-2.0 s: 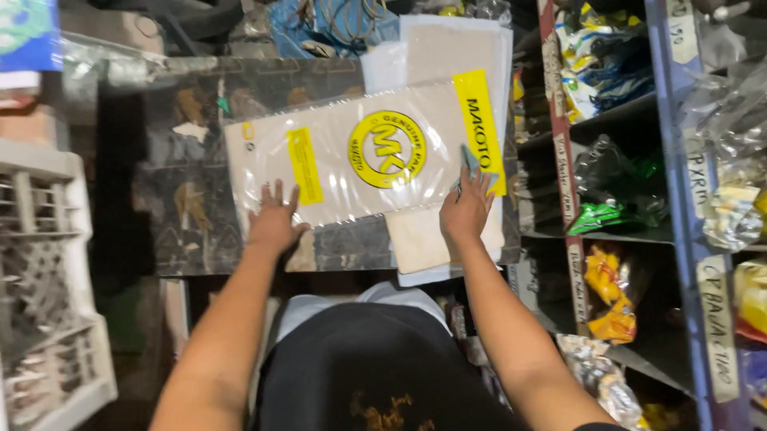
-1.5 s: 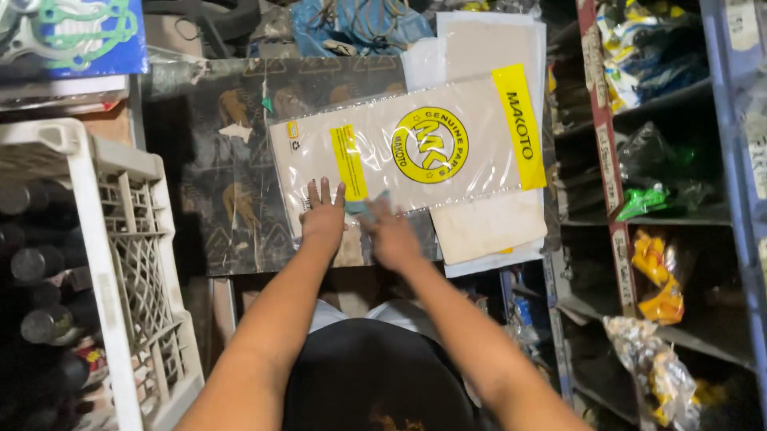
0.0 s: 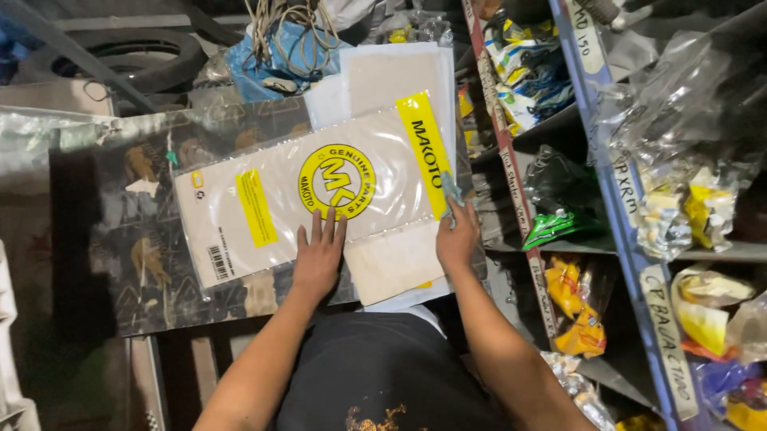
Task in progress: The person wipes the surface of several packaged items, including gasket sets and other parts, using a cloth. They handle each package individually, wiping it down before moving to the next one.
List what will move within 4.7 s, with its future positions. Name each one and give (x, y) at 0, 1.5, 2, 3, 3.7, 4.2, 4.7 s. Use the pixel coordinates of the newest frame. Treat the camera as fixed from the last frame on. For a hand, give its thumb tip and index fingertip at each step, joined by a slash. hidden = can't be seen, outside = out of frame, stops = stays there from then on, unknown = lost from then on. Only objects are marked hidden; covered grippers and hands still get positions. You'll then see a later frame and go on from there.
Makoto gasket set in clear plastic with yellow header: (314, 192) (303, 194) (231, 214) (302, 222) (298, 221) (296, 226) (295, 227)
small grey-green cloth: (452, 192) (440, 145) (437, 211) (439, 214) (425, 213) (400, 216) (402, 208)
left hand: (330, 256)/(342, 217) (284, 247)/(287, 236) (208, 153)/(213, 143) (299, 247)/(292, 219) stops
right hand: (447, 219)/(448, 196) (424, 156)/(425, 134) (447, 188)/(445, 187) (442, 180)/(440, 188) (431, 192)/(431, 189) (400, 198)/(416, 193) (409, 194)/(418, 194)

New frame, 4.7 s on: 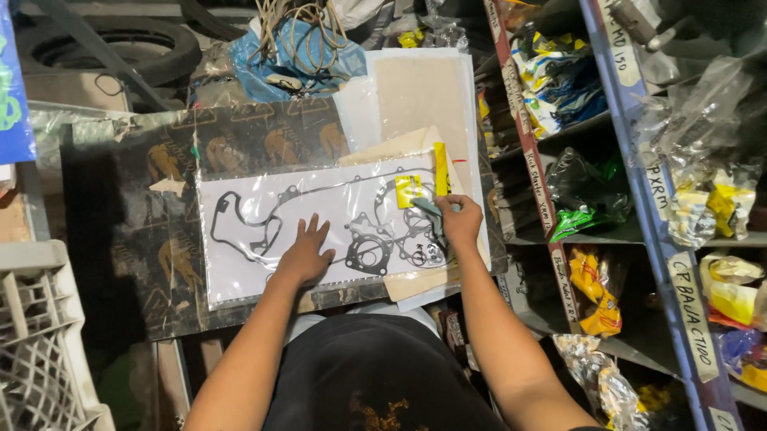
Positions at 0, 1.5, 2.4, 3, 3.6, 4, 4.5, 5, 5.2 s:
Makoto gasket set in clear plastic with yellow header: (326, 230) (336, 233) (349, 232) (361, 229) (353, 234) (347, 231) stops
small grey-green cloth: (430, 212) (427, 214) (380, 215) (324, 232) (443, 212) (424, 216) (415, 222) (437, 216) (456, 208)
left hand: (332, 251)/(325, 224) (330, 268)/(327, 235) (332, 268)/(328, 234) (327, 272)/(330, 258) (339, 274)/(335, 241) (342, 271)/(346, 243) (343, 274)/(346, 246) (353, 269)/(330, 244) (355, 273)/(343, 251)
right hand: (439, 199)/(446, 199) (443, 202)/(440, 212) (374, 241)/(366, 219) (302, 259)/(312, 227) (446, 220)/(458, 195) (423, 226)/(426, 206) (417, 233)/(416, 213) (441, 227)/(442, 207) (461, 212)/(458, 192)

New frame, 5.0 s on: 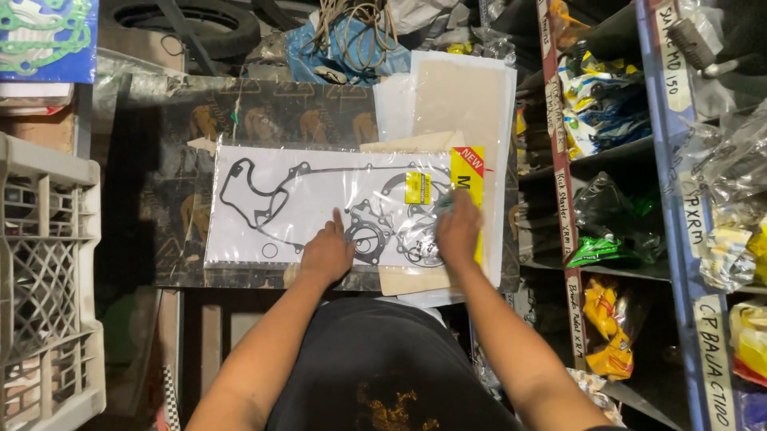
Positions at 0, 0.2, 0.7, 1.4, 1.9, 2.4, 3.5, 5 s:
small grey-green cloth: (445, 204) (465, 197) (440, 190) (418, 187) (346, 197) (361, 209) (436, 164) (433, 204)
left hand: (352, 243)/(335, 215) (354, 246)/(346, 223) (343, 249)/(329, 215) (308, 245)/(286, 212) (305, 246)/(287, 214) (335, 259)/(348, 231) (383, 252)/(365, 228) (386, 252)/(378, 227)
right hand: (448, 215)/(451, 195) (469, 202)/(469, 181) (441, 204)/(435, 182) (423, 203)/(424, 177) (343, 229)/(341, 203) (360, 229)/(353, 209) (436, 176)/(440, 148) (446, 218)/(429, 197)

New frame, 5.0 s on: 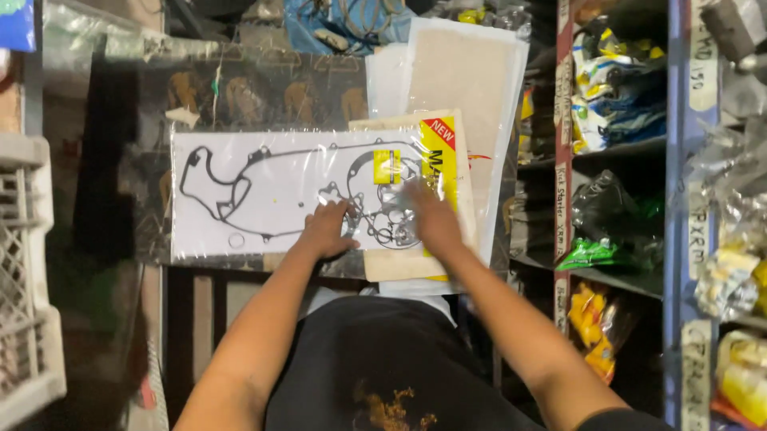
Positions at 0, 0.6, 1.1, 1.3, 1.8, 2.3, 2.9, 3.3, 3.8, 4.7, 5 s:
Makoto gasket set in clear plastic with yellow header: (314, 190) (302, 187) (369, 181) (376, 182) (387, 179) (390, 184) (403, 180) (397, 173) (402, 158) (413, 160) (403, 168)
small grey-green cloth: (407, 198) (354, 219) (442, 207) (460, 201) (376, 200) (294, 224) (314, 213) (367, 146) (328, 81) (249, 170) (275, 167)
left hand: (355, 245)/(350, 217) (327, 218)/(332, 211) (258, 212)/(241, 196) (261, 223)/(253, 193) (291, 244)/(270, 195) (270, 234)/(275, 191) (278, 204)/(285, 200) (274, 232)/(269, 195) (269, 212)/(272, 187) (287, 209)/(286, 200) (278, 216)/(274, 206)
right hand: (419, 214)/(403, 190) (361, 238)/(361, 199) (440, 225)/(450, 195) (460, 214)/(467, 186) (375, 220)/(364, 200) (279, 253)/(287, 225) (294, 247)/(309, 206) (361, 174)/(369, 148) (317, 128)/(326, 95) (284, 184)/(270, 169) (289, 193)/(278, 169)

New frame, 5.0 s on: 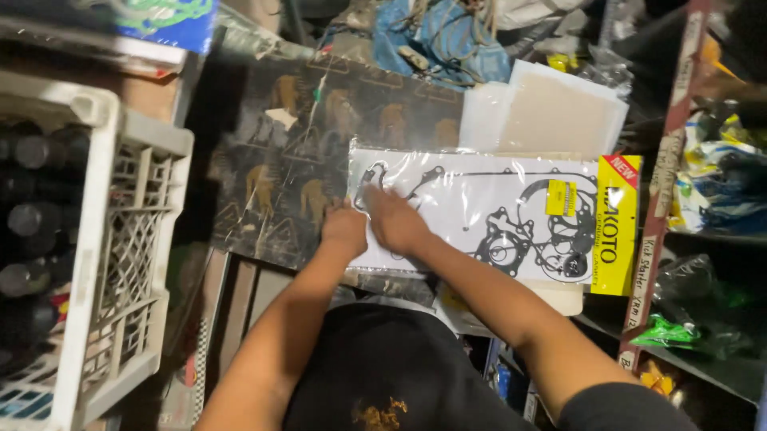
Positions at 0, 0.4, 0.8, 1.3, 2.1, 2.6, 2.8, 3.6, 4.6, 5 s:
Makoto gasket set in clear plastic with yellow header: (489, 219) (497, 230) (482, 221) (483, 222) (476, 221) (486, 218) (488, 211) (478, 214) stops
small grey-green cloth: (367, 188) (376, 210) (407, 186) (547, 218) (429, 243) (529, 234) (373, 228) (452, 229) (590, 168) (457, 178)
left hand: (357, 234)/(353, 222) (357, 236)/(352, 228) (358, 249)/(356, 232) (354, 248)/(356, 230) (361, 243)/(356, 224) (362, 239)/(360, 223) (365, 237)/(361, 220) (365, 234)/(345, 225) (365, 235)/(349, 223) (355, 240)/(342, 235)
right hand: (373, 215)/(368, 190) (408, 238)/(397, 210) (396, 236)/(397, 210) (498, 243)/(530, 233) (394, 264)/(416, 254) (474, 262)/(504, 249) (359, 279)/(370, 251) (460, 255)/(481, 232) (537, 188)/(563, 186) (464, 208)/(465, 191)

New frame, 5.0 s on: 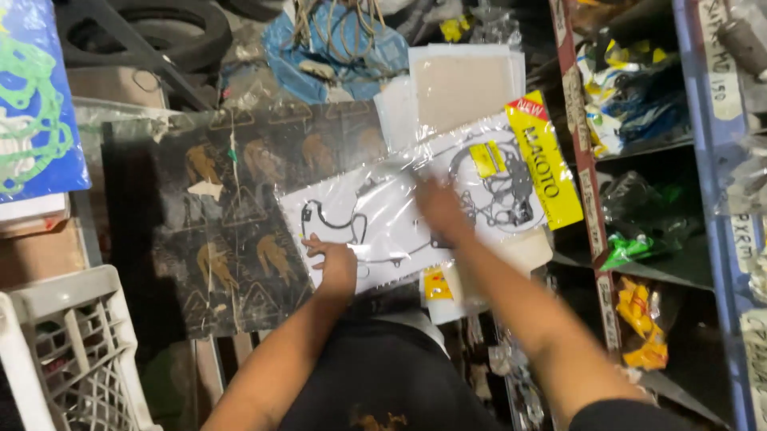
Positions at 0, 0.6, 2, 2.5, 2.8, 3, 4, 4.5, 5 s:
Makoto gasket set in clear plastic with yellow header: (429, 199) (423, 198) (424, 199) (420, 205) (428, 204) (429, 203) (428, 205) (424, 208) (411, 207)
small grey-green cloth: (401, 170) (316, 188) (393, 151) (503, 118) (420, 154) (413, 155) (490, 95) (495, 94) (382, 194)
left hand: (330, 268)/(316, 269) (324, 268)/(309, 266) (323, 255)/(321, 251) (327, 260)/(317, 255) (332, 261)/(321, 253) (329, 263)/(321, 254) (331, 261)/(321, 254) (325, 273)/(318, 279) (318, 274)/(305, 270)
right hand: (419, 194)/(414, 178) (335, 227)/(333, 206) (386, 181)/(390, 171) (503, 117)/(519, 105) (413, 170)/(419, 169) (434, 164)/(434, 164) (477, 128)/(489, 123) (487, 127)/(487, 121) (390, 222)/(389, 195)

